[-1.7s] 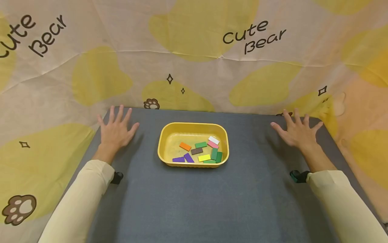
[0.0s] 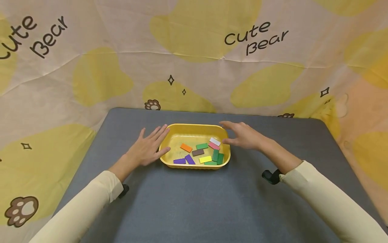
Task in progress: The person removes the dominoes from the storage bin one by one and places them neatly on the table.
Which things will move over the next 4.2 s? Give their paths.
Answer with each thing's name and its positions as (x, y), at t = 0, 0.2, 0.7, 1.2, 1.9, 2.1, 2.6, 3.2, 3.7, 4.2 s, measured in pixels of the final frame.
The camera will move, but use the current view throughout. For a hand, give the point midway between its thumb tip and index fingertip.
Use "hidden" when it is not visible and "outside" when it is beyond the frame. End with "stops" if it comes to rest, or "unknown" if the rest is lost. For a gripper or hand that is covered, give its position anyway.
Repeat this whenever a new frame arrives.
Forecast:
green domino: (215, 155) (215, 155) (215, 155) (215, 155) (215, 159) (214, 160) (214, 160) (216, 142) (224, 125) (234, 116)
right hand: (218, 133) (214, 139) (210, 147) (208, 148) (208, 153) (207, 155) (210, 155) (215, 138) (224, 122) (235, 112)

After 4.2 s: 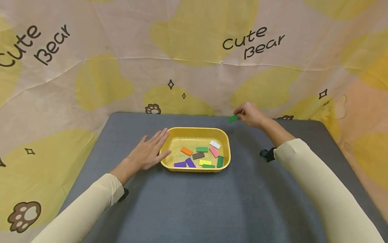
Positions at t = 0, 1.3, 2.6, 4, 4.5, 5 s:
green domino: (233, 119) (242, 130) stops
right hand: (234, 115) (244, 128) (229, 121) (209, 155) (207, 158) (206, 159)

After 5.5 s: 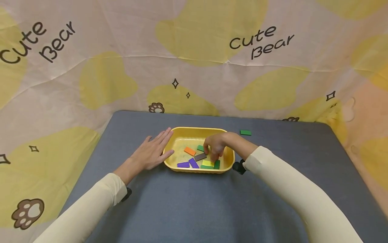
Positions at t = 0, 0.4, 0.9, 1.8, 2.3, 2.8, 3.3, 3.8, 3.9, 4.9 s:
green domino: (217, 165) (218, 165) (219, 165) (217, 156) (218, 130) (235, 115) (257, 119) (262, 127) (262, 130) (260, 135)
right hand: (208, 159) (212, 161) (214, 161) (215, 150) (215, 125) (235, 110) (258, 115) (264, 124) (264, 125) (261, 131)

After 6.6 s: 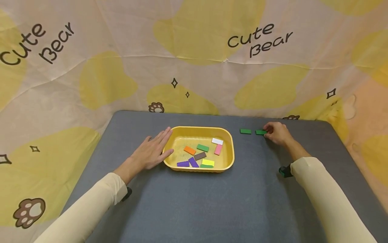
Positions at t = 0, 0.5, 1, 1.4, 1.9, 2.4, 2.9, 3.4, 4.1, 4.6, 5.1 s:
white domino: (217, 141) (217, 141) (217, 141) (217, 141) (217, 142) hidden hidden hidden (222, 151) (222, 154) (222, 154)
right hand: (263, 133) (258, 124) (230, 120) (214, 132) (211, 142) (210, 144) (206, 143) (205, 144) (213, 152) stops

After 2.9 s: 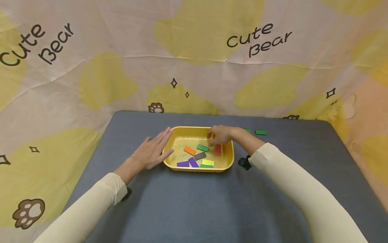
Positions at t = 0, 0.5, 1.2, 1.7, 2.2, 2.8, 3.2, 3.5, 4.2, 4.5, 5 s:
white domino: hidden hidden (222, 151) (221, 154) (221, 154) (220, 149) (217, 139) (224, 131) (238, 123) (245, 128) (247, 136)
right hand: (206, 143) (205, 144) (212, 152) (212, 155) (211, 154) (211, 147) (215, 136) (222, 127) (240, 122) (246, 128) (248, 135)

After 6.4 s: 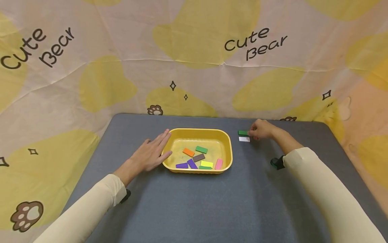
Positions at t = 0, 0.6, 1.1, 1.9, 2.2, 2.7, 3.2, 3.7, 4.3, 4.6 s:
pink domino: (219, 164) (219, 164) (219, 164) (219, 164) (218, 165) (217, 165) (215, 165) (214, 164) (226, 142) (236, 134)
right hand: (247, 135) (232, 128) (215, 134) (206, 155) (206, 158) (207, 159) (208, 161) (209, 159) (222, 136) (233, 127)

